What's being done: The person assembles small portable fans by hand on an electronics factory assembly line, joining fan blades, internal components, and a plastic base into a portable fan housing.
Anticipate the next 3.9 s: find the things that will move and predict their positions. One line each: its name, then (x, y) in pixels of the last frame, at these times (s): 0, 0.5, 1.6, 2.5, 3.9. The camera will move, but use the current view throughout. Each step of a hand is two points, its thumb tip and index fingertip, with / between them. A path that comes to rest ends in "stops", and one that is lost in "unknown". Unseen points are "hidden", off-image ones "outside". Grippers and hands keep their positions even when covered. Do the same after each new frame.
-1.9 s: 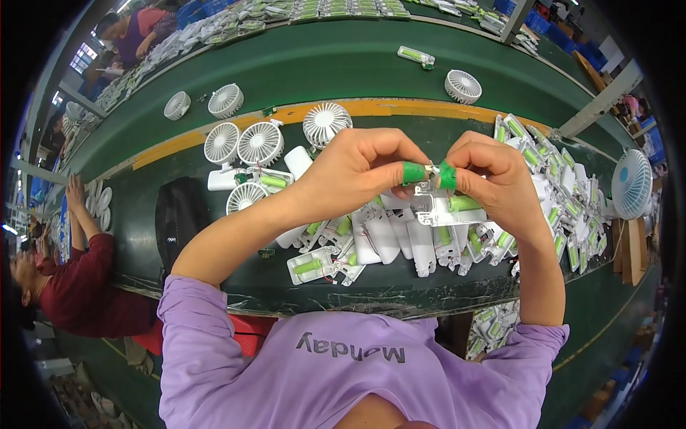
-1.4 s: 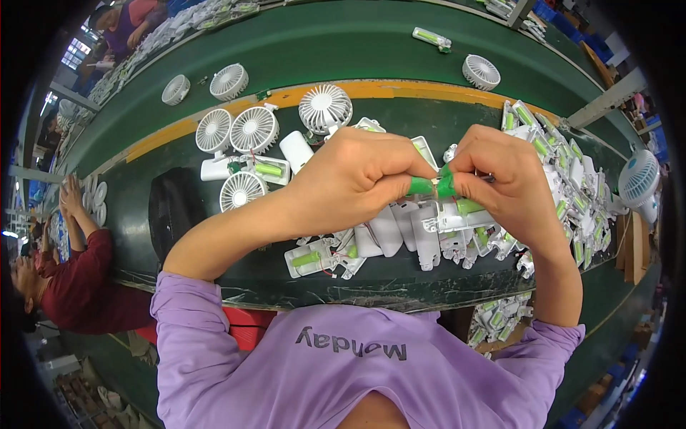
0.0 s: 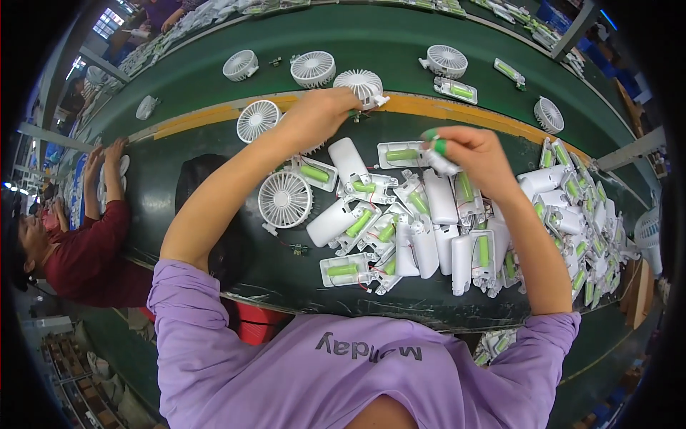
white round fan head: (358, 88) (364, 82) (436, 192) (433, 197) (564, 112)
white handle shell with green battery: (442, 161) (477, 167) (482, 191) (473, 208) (556, 120)
white round fan head: (312, 69) (312, 69) (312, 69) (312, 69) (338, 78)
white handle shell with green battery: (402, 154) (402, 154) hidden hidden (459, 123)
left hand: (345, 118)/(360, 111) (366, 116)/(389, 108) (455, 152)/(460, 145) (450, 177)/(458, 172) (383, 95)/(386, 82)
right hand: (439, 147)/(430, 141) (474, 149)/(464, 135) (486, 162)/(486, 159) (477, 184)/(487, 174) (477, 138)/(474, 124)

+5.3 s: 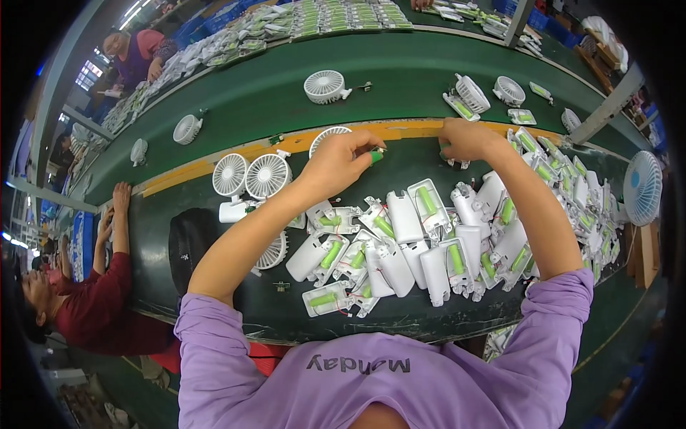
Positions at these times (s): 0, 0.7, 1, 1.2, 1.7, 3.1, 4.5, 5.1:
white round fan head: (330, 144) (391, 185) (400, 188) (400, 191) (402, 197) (481, 105) stops
white handle shell with green battery: (459, 158) (440, 191) (444, 181) (439, 195) (453, 201) (512, 111) stops
white round fan head: (325, 87) (325, 87) (325, 87) (325, 87) (325, 87) (378, 78) (392, 207) (395, 186)
white handle shell with green battery: hidden hidden hidden hidden hidden (485, 202) (440, 190) (444, 204)
left hand: (373, 156)/(378, 149) (406, 161)/(410, 150) (410, 165)/(415, 156) (415, 168)/(418, 161) (414, 177)/(419, 171) (414, 91)/(417, 81) (415, 161)/(423, 153) (411, 178)/(420, 174)
right hand: (448, 153)/(448, 146) (441, 166)/(434, 149) (446, 166)/(443, 161) (445, 168)/(444, 161) (445, 176)/(440, 179) (478, 167)/(485, 170) (449, 162)/(448, 160) (451, 174)/(456, 166)

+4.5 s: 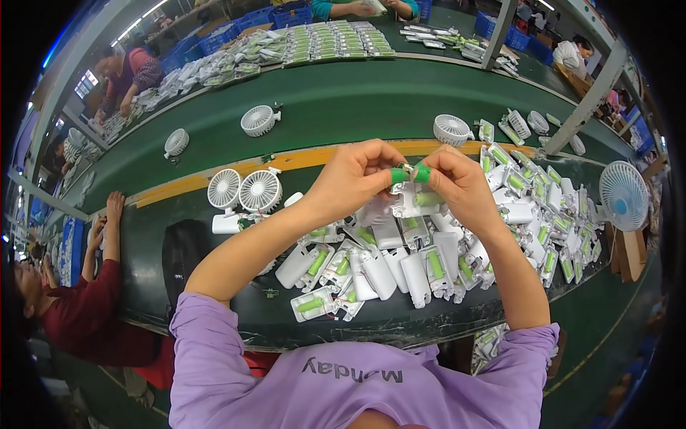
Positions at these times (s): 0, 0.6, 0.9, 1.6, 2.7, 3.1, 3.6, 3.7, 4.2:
white round fan head: (374, 209) (376, 192) (377, 185) (419, 115) stops
white handle shell with green battery: (418, 199) (421, 211) (421, 183) (419, 144) stops
white round fan head: (258, 120) (258, 120) (258, 120) (273, 125) (362, 184) (370, 188) (361, 194) (356, 193) (418, 117)
white handle shell with green battery: (413, 226) (413, 226) (413, 226) (409, 219) (403, 189) (405, 190) (393, 199) (388, 199) (416, 92)
white round fan head: (176, 143) (176, 143) (176, 143) (176, 143) (176, 143) (176, 143) (176, 143) (176, 143) (240, 117)
left hand: (394, 173)/(401, 167) (390, 187)/(399, 184) (386, 153)/(390, 151) (309, 130)/(311, 120) (370, 168)/(377, 163) (378, 172)/(386, 169) (376, 187)/(383, 186) (373, 184)/(379, 183) (250, 137)/(252, 124)
right hand: (424, 173)/(424, 172) (426, 183)/(430, 175) (415, 152)/(422, 152) (420, 210)/(400, 201) (405, 176)/(399, 174) (408, 178)/(406, 174) (403, 187)/(405, 182) (400, 181)/(402, 177) (422, 83)/(417, 84)

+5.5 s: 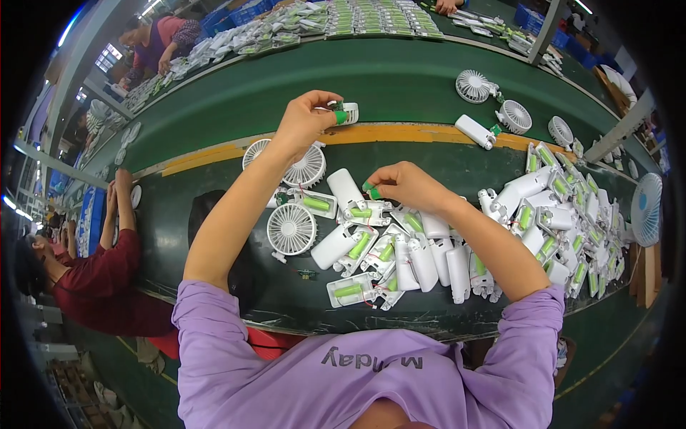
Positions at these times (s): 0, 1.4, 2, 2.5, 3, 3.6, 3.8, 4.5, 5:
white round fan head: (342, 114) (429, 184) (432, 190) (436, 189) (429, 186) (453, 84) (507, 94) stops
white handle shell with green battery: (345, 190) (449, 179) (455, 188) (455, 194) (462, 193) (450, 102) (503, 112) stops
white round fan head: (303, 165) (303, 165) (303, 165) (303, 165) (303, 165) (303, 165) (303, 163) (311, 167) (330, 157)
white handle shell with green battery: (434, 222) (434, 222) (434, 222) (434, 222) (434, 222) (434, 222) (433, 215) (472, 160) (446, 174)
left hand: (342, 116)/(341, 101) (420, 149)/(425, 141) (427, 160)/(432, 150) (429, 167)/(435, 164) (422, 175)/(433, 171) (313, 129)/(313, 116) (315, 130)/(318, 121) (342, 135)/(342, 126) (373, 137)/(379, 130)
right hand: (378, 194)/(369, 187) (457, 160)/(448, 141) (455, 159)/(449, 141) (458, 170)/(463, 148) (451, 173)/(455, 152) (453, 98)/(452, 84) (415, 179)/(420, 176) (468, 136)/(458, 127) (441, 159)/(437, 155)

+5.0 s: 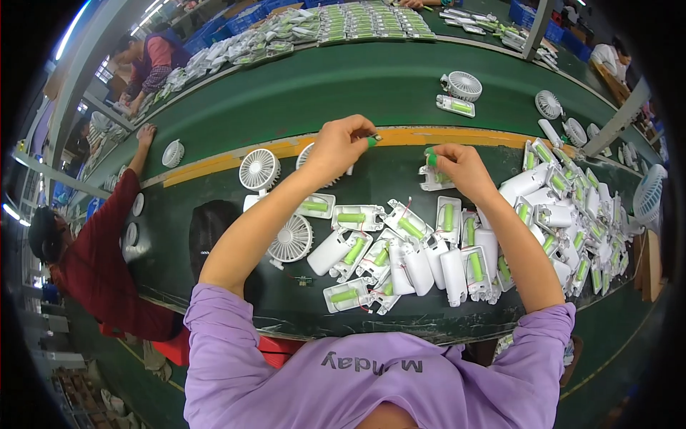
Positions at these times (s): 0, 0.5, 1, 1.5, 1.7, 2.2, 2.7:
white round fan head: (317, 165) (363, 190) (380, 194) (377, 195) (380, 196) (386, 201) (379, 194)
white handle shell with green battery: (437, 176) (424, 184) (426, 190) (418, 189) (424, 193) (427, 199) (422, 184)
left hand: (364, 143)/(370, 135) (399, 160)/(402, 151) (402, 165)/(409, 159) (404, 162)/(406, 157) (407, 165)/(409, 161) (406, 172)/(412, 171) (405, 151)/(409, 151)
right hand: (433, 160)/(430, 157) (432, 158)/(425, 149) (435, 169)/(435, 155) (436, 168)/(434, 163) (436, 169)/(435, 164) (434, 173)/(435, 172) (432, 150)/(435, 149)

